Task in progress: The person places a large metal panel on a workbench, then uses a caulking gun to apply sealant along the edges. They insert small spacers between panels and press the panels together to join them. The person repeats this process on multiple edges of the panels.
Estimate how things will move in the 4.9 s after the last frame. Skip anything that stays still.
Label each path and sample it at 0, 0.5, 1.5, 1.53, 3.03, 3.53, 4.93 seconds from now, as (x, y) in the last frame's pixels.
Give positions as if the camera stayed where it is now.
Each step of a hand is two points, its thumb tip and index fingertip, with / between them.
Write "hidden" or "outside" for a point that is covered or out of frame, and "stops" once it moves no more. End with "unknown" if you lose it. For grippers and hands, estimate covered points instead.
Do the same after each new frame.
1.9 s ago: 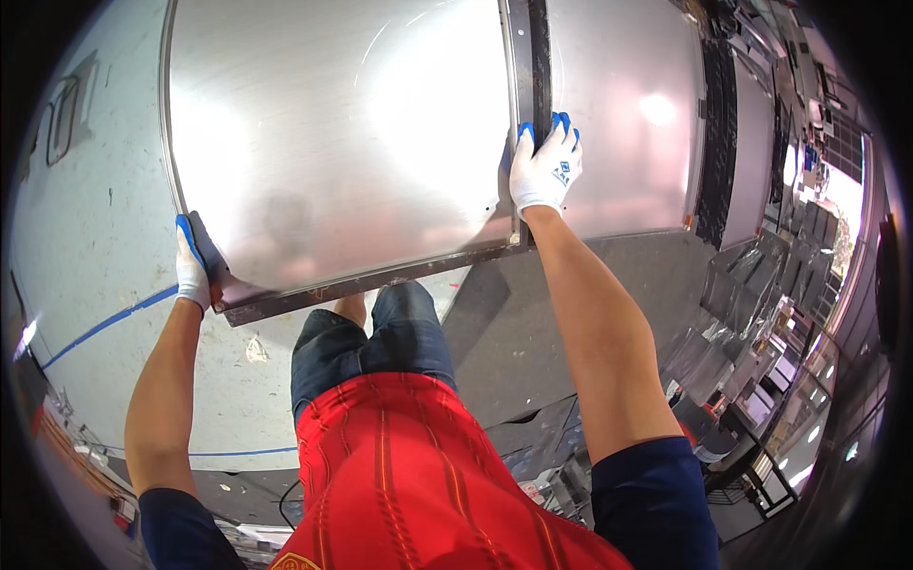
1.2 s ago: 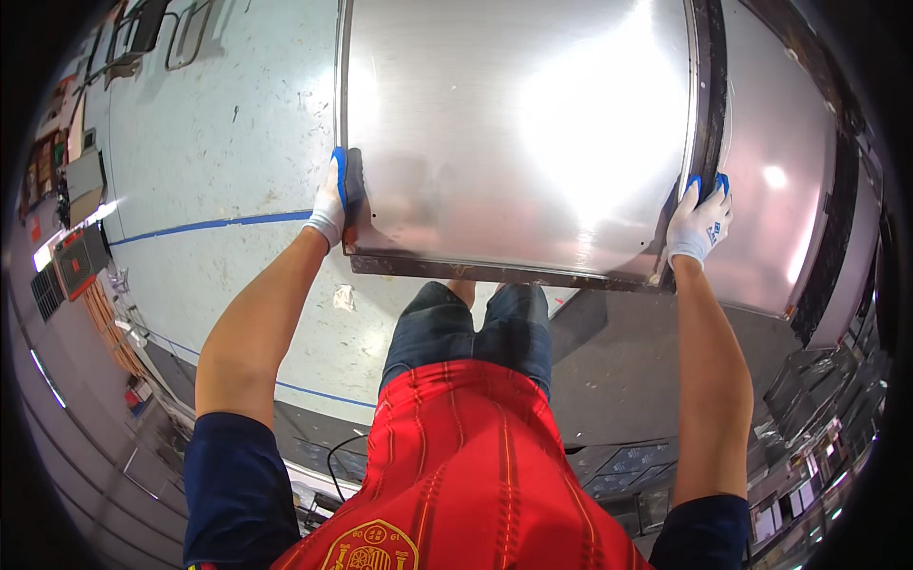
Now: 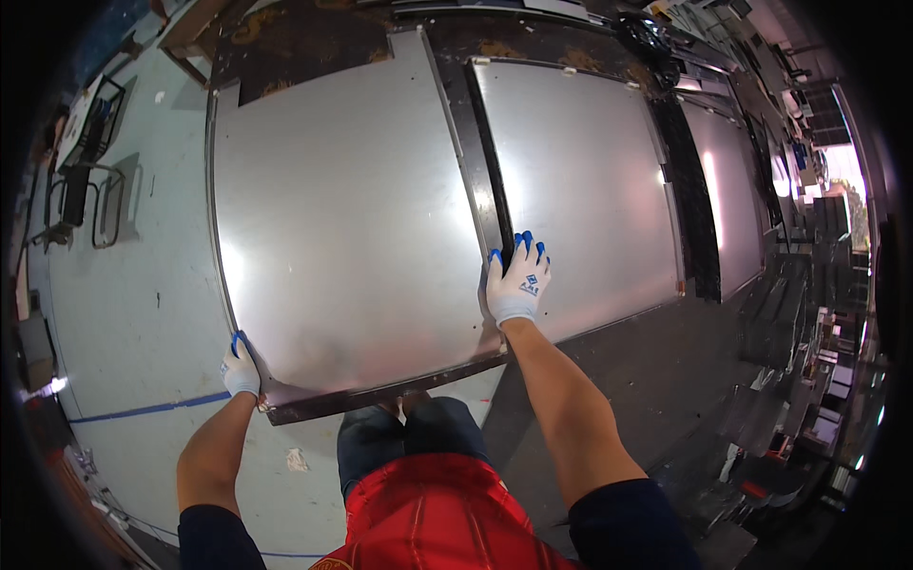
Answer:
large notched metal panel: (349, 221) (344, 228) (341, 238) (341, 234) (327, 195) stops
left hand: (239, 338)/(235, 344) (262, 384)/(254, 381) (302, 396)/(291, 387) (303, 400)/(293, 389) (132, 305)/(142, 305) (113, 237)/(121, 244) (171, 25)/(170, 34)
right hand: (498, 256)/(525, 238) (486, 292)/(505, 268) (482, 350)/(520, 346) (469, 350)/(509, 346) (149, 185)/(168, 173) (191, 221)/(202, 235) (201, 19)/(203, 29)

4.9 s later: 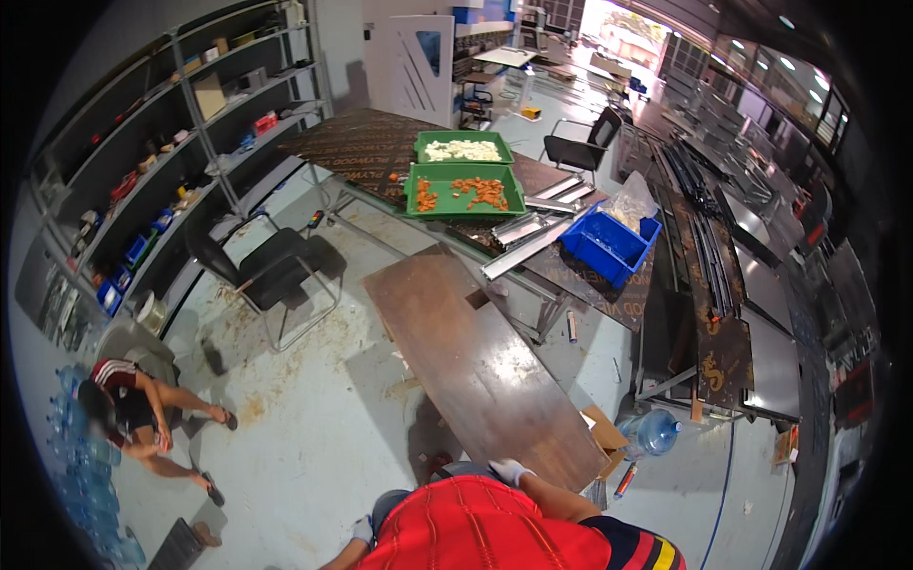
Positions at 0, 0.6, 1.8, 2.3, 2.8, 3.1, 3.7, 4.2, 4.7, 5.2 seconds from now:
left hand: (361, 509)/(364, 516) (404, 243)/(401, 235) (419, 208)/(420, 213) (447, 430)/(438, 432) (449, 475)/(441, 469) (496, 520)/(495, 515) (629, 529)/(621, 534) (680, 526)/(674, 524) (750, 466)/(747, 470) (755, 477)/(750, 475)
right hand: (489, 464)/(494, 468) (522, 498)/(516, 501) (434, 444)/(429, 450) (430, 497)/(425, 495) outside/(478, 569) outside outside (734, 569)/(731, 568) (732, 545)/(727, 548) (797, 484)/(793, 487)

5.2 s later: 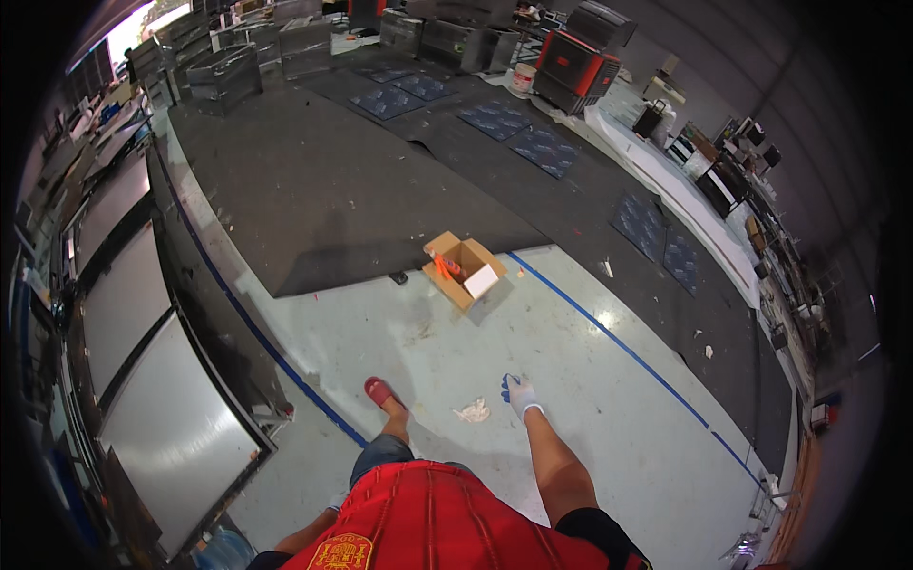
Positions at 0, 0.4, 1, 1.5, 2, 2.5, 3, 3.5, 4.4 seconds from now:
orange caulking gun: (448, 266) (448, 266) (448, 265) (480, 258) (404, 200) (286, 266) (224, 279) (224, 284) (207, 297)
left hand: (356, 497)/(352, 493) (330, 392)/(339, 399) (419, 384)/(424, 395) (419, 272)/(433, 290) (382, 306)/(386, 300) (243, 409)/(239, 404) (183, 374)/(178, 379) (198, 388)/(203, 386) (215, 478)/(216, 476)
right hand: (506, 376)/(503, 381) (454, 355)/(459, 362) (429, 284)/(445, 284) (483, 268)/(485, 271) (441, 205)/(432, 212) (338, 247)/(328, 258) (264, 237)/(259, 255) (244, 226)/(243, 244) (235, 248)/(239, 263)

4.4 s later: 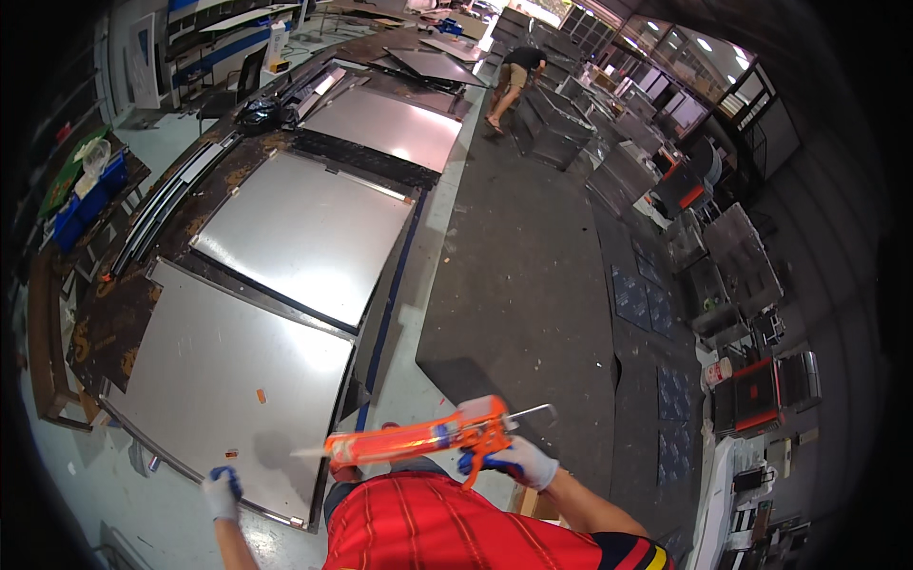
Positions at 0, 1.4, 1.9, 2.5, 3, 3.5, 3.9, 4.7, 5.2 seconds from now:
orange caulking gun: (414, 440) (437, 401) (452, 415) (445, 419) (419, 426) (422, 430) (423, 429) (413, 426) (411, 402)
small orange spacer: (261, 396) (261, 396) (263, 394) (273, 425) (271, 426) (283, 414) stops
left hand: (229, 469)/(231, 469) (231, 472)/(228, 472) (270, 401)/(247, 382) (267, 429)/(265, 409) (268, 431)/(269, 418) (275, 419)/(278, 404) (270, 418)/(278, 405) (265, 417)/(269, 402) (268, 422)/(270, 410)
right hand: (488, 457)/(469, 449) (486, 439)/(471, 429) (505, 457)/(490, 448) (499, 463)/(484, 455) (501, 457)/(481, 458) (510, 458)/(484, 467) (512, 457)/(486, 467) (502, 455)/(474, 462) (500, 421)/(474, 429)

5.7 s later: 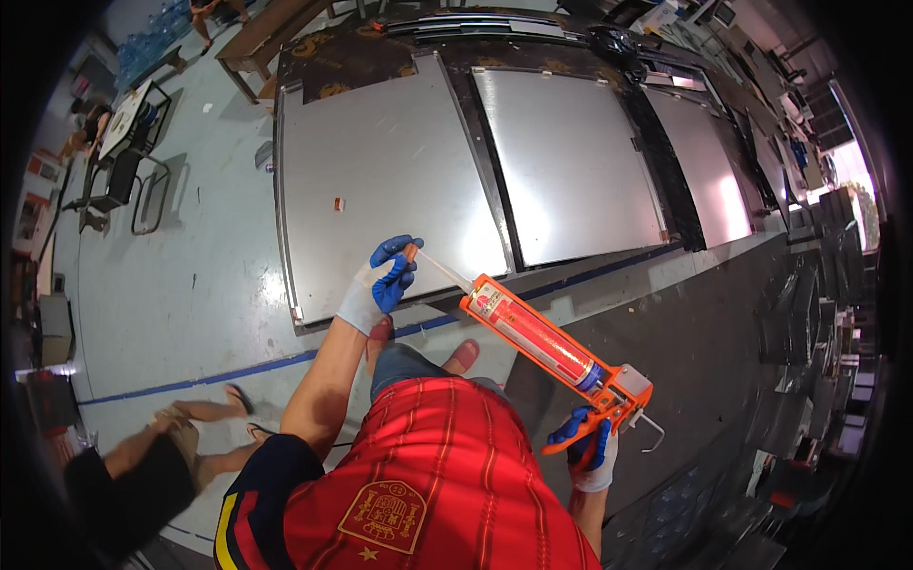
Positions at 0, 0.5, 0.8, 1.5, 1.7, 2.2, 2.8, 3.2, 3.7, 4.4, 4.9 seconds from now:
orange caulking gun: (545, 343) (565, 345) (573, 343) (590, 342) (592, 338) (610, 284) (550, 174) (543, 161) stops
small orange spacer: (411, 252) (426, 260) (434, 255) (451, 257) (453, 256) (471, 250) (486, 268) (499, 268) (501, 267) stops
left hand: (398, 259)/(405, 238) (417, 272)/(418, 245) (419, 263)/(425, 239) (436, 262)/(442, 243) (436, 261)/(444, 241) (457, 252)/(466, 237) (481, 277)/(479, 271) (500, 273)/(491, 271) (505, 268)/(493, 272) (522, 271)/(499, 271) (521, 272)/(502, 271)
right hand: (613, 420)/(581, 413) (640, 410)/(611, 406) (644, 409)/(616, 407) (658, 407)/(630, 405) (661, 402)/(633, 400) (664, 351)/(635, 340) (585, 204)/(559, 215) (542, 219)/(538, 216) (506, 257)/(494, 258) (509, 251)/(500, 255) (511, 251)/(500, 256)

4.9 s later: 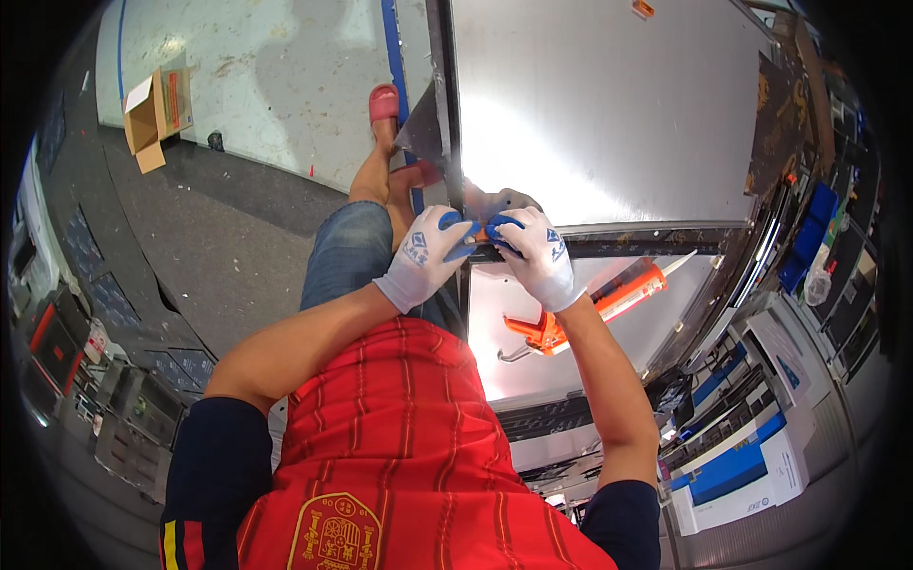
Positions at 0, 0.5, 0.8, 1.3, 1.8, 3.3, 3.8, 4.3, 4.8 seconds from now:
large notched metal panel: (613, 105) (613, 105) (613, 105) (613, 105) (613, 105) (592, 35) (557, 16) (554, 30) (554, 30)
orange caulking gun: (605, 304) (605, 304) (605, 304) (605, 304) (605, 304) (605, 304) (605, 304) (630, 332) (669, 409)
small orange spacer: (643, 9) (643, 9) (643, 9) (643, 9) (643, 9) (643, 9) (643, 9) (643, 9) outside
left hand: (465, 252)/(472, 225) (465, 253)/(471, 227) (465, 254)/(472, 228) (463, 250)/(472, 228) (465, 241)/(470, 220) (390, 147)/(387, 126) (311, 111)/(315, 84) outside outside
right hand: (501, 246)/(498, 231) (503, 248)/(500, 231) (500, 248)/(497, 229) (503, 244)/(498, 235) (494, 241)/(490, 219) (517, 294)/(515, 304) (517, 294)/(519, 297) (566, 347)/(580, 328) (552, 465)/(572, 441)

